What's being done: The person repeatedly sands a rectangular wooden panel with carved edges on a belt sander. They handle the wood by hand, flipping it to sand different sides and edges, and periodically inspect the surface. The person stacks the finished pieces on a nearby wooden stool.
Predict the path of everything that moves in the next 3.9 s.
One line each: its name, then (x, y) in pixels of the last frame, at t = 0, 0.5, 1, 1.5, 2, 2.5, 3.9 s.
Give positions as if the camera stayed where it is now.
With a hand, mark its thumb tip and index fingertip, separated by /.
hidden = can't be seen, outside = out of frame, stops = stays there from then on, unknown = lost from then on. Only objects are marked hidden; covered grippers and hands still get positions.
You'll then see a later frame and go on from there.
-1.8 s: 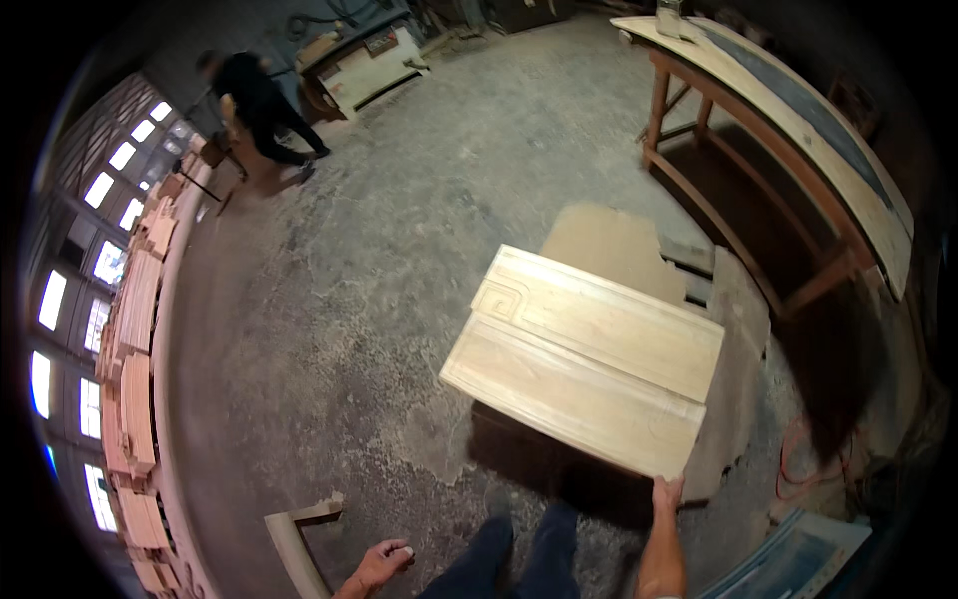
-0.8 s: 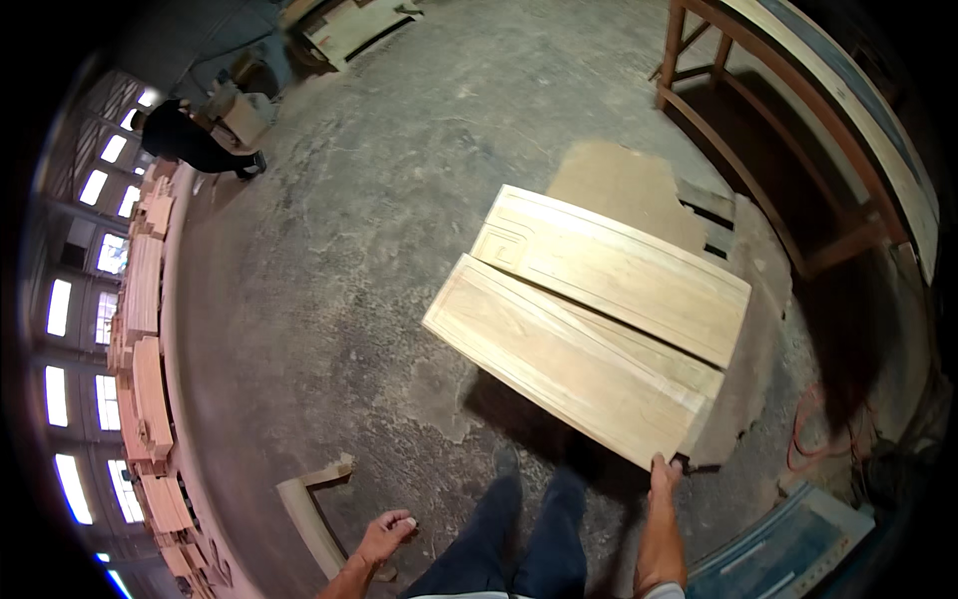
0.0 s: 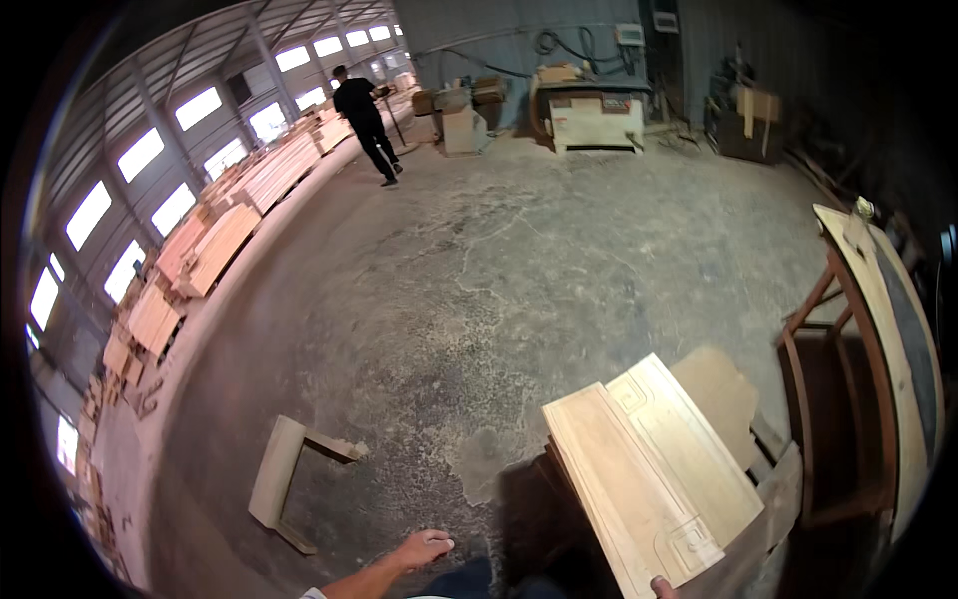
carved rectangular wooden panel: (629, 488) (581, 461) (437, 474) (313, 484) (286, 498) (280, 516) outside
left hand: (451, 543)/(449, 541) (399, 527)/(405, 527) (377, 487)/(400, 485) (280, 517)/(287, 495) (243, 534)/(246, 514) (242, 564)/(242, 554) outside
right hand: (655, 584)/(647, 581) (621, 520)/(615, 523) (484, 531)/(498, 520) (390, 467)/(402, 457) (423, 410)/(428, 416) (367, 402)/(370, 414) (233, 520)/(246, 533)

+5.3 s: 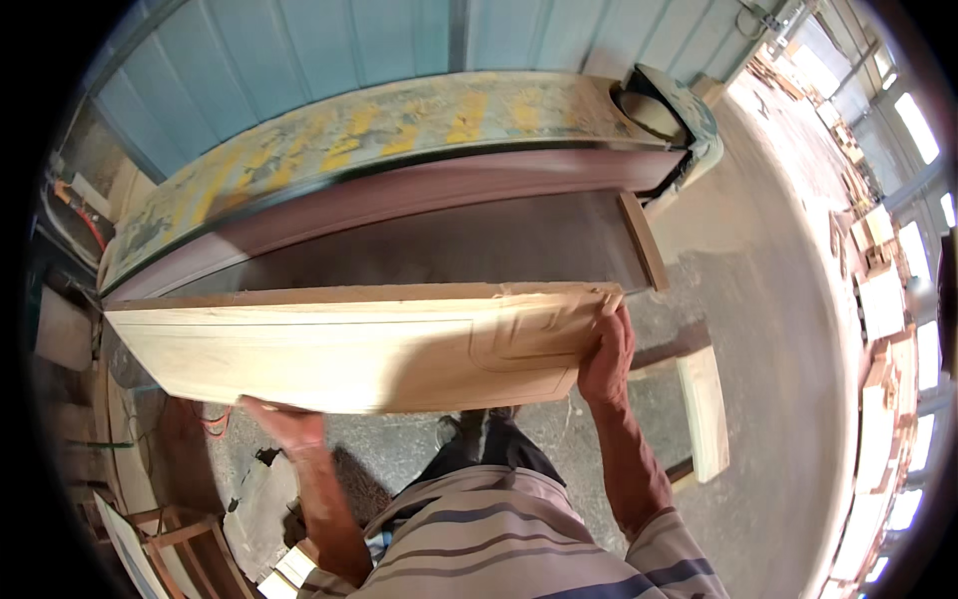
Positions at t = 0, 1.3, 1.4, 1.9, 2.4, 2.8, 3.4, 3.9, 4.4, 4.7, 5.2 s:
carved rectangular wooden panel: (374, 350) (358, 363) (355, 364) (364, 367) (350, 381) (337, 373) (402, 336) (422, 307) (427, 297) (423, 294) (413, 276)
left hand: (236, 403)/(254, 367) (245, 410)/(262, 358) (244, 415)/(259, 363) (250, 403)/(267, 353) (252, 420)/(268, 365) (269, 414)/(287, 363) (322, 396)/(339, 380) (352, 359)/(366, 350) (380, 352)/(397, 371) (285, 375)/(262, 391) (284, 344)/(262, 352)
right hand: (608, 308)/(594, 311) (687, 260)/(673, 258) (741, 248)/(743, 237) (527, 349)/(520, 315) (672, 251)/(650, 236) (694, 296)/(678, 289) (596, 314)/(583, 325) (585, 296)/(592, 287) (595, 284)/(598, 276) (603, 276)/(604, 270) (599, 253)/(598, 252)

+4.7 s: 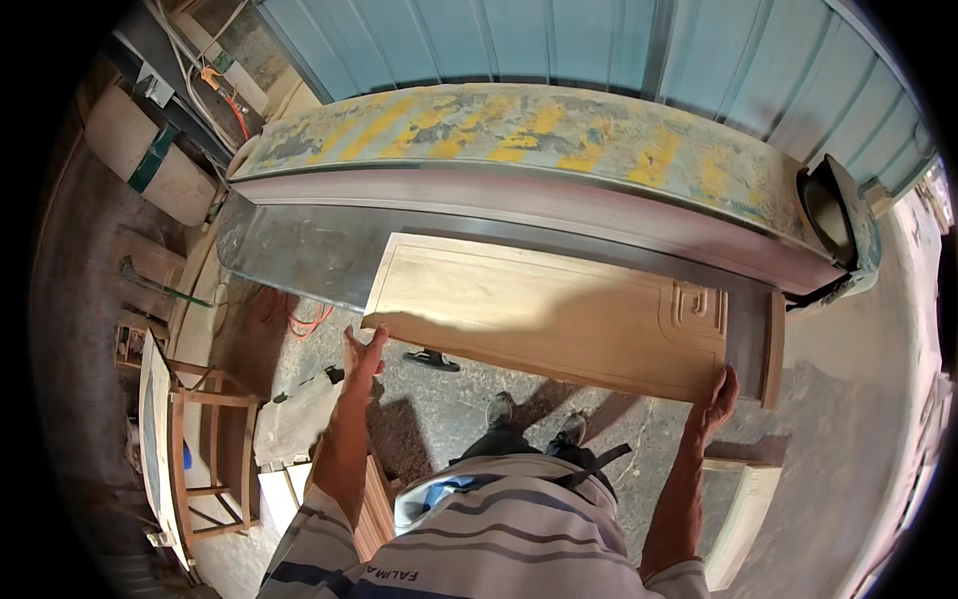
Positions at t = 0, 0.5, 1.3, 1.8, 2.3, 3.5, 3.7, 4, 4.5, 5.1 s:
carved rectangular wooden panel: (551, 314) (549, 293) (553, 285) (512, 275) (575, 286) (604, 295) (599, 295) (585, 276) (589, 289) (561, 290)
left hand: (386, 328)/(358, 330) (398, 299)/(373, 296) (378, 288)/(362, 285) (338, 276)/(336, 288) (380, 284)/(373, 300) (390, 284)/(378, 283) (402, 276)/(386, 271) (417, 266)/(402, 259) (419, 272)/(405, 262) (396, 293)/(376, 290)
right hand: (723, 373)/(726, 365) (730, 349)/(729, 344) (711, 332)/(712, 336) (648, 317)/(658, 321) (719, 331)/(719, 335) (735, 332)/(731, 336) (727, 327)/(722, 329) (708, 319)/(708, 325) (714, 327)/(714, 331) (733, 337)/(724, 338)

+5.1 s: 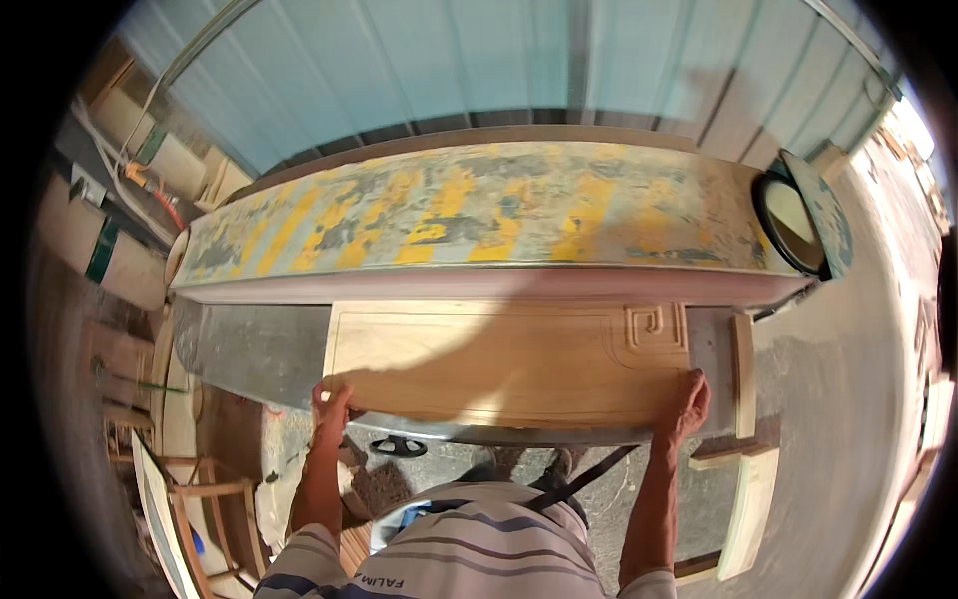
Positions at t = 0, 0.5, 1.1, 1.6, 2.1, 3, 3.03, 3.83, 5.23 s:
carved rectangular wooden panel: (509, 364) (515, 362) (532, 363) (491, 363) (462, 392) (451, 399) (457, 394) (467, 407) (503, 387)
left hand: (350, 387)/(331, 382) (347, 383)/(331, 379) (369, 388)/(346, 382) (350, 384)/(328, 383) (302, 409)/(292, 406) (278, 375)/(296, 360) (280, 373)/(297, 359) (263, 364)/(269, 352) (242, 366)/(252, 353)
right hand: (699, 375)/(691, 374) (704, 379)/(697, 375) (733, 380)/(722, 375) (706, 373)/(696, 374) (641, 416)/(646, 408) (751, 398)/(739, 370) (751, 397)/(741, 369) (734, 402)/(724, 389) (705, 447)/(754, 428)

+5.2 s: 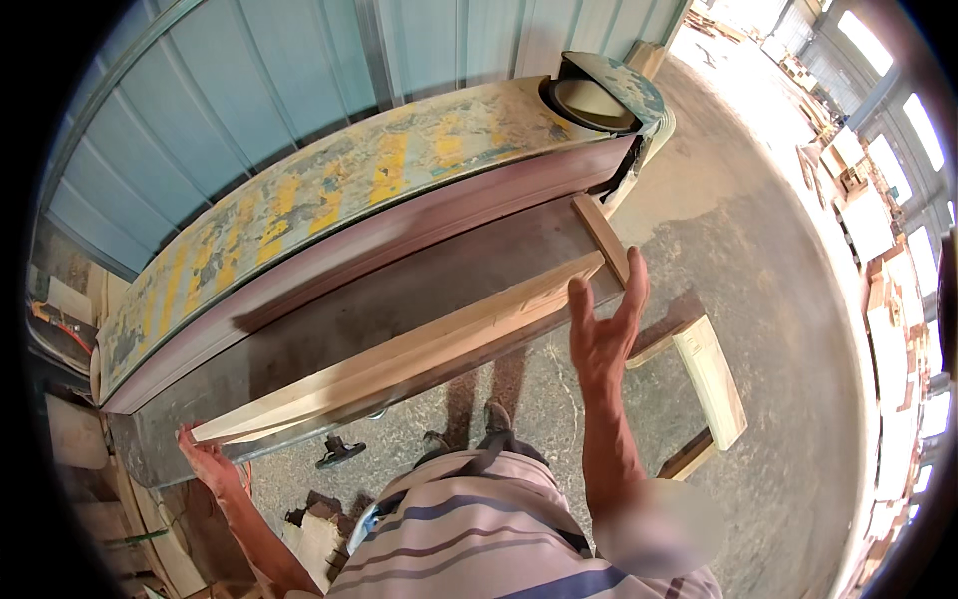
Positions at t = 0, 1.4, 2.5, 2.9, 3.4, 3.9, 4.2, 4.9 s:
carved rectangular wooden panel: (404, 359) (406, 347) (406, 366) (390, 352) (377, 327) (355, 342) (382, 322) (381, 314)
left hand: (179, 436)/(184, 424) (193, 435)/(206, 422) (264, 464)/(254, 467) (264, 450)/(258, 452) (255, 424)/(242, 425) (229, 434)/(221, 434) (250, 428)/(251, 434) (244, 419)/(248, 425)
right hand: (570, 288)/(613, 256) (553, 309)/(555, 291) (570, 322)/(578, 316) (551, 305)/(559, 305) (529, 276)/(542, 278) (478, 297)/(496, 293) (517, 278)/(530, 280) (486, 285)/(501, 284)

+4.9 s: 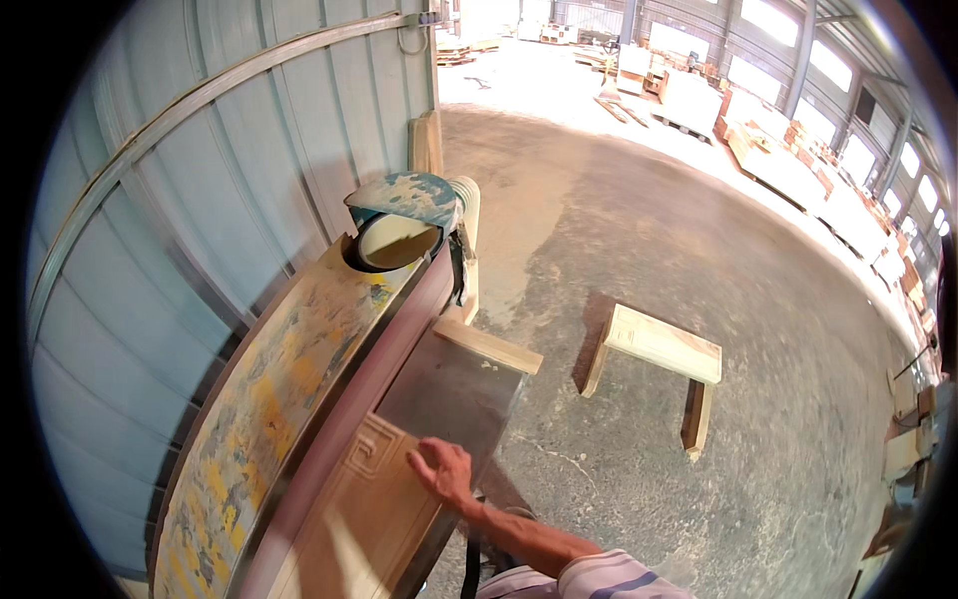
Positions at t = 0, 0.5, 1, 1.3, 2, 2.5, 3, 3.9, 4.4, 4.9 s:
carved rectangular wooden panel: (356, 524) (372, 517) (368, 529) (366, 535) (375, 562) (393, 577) (353, 570) (354, 568) (413, 584) (399, 551)
right hand: (415, 454)/(426, 443) (449, 405)/(461, 398) (451, 407)/(452, 405) (453, 397)/(455, 394) (452, 437)/(454, 428) (454, 433)/(454, 424) (472, 361)/(455, 354) (461, 355)/(447, 355) (548, 400)/(536, 389) (507, 420)/(510, 406)

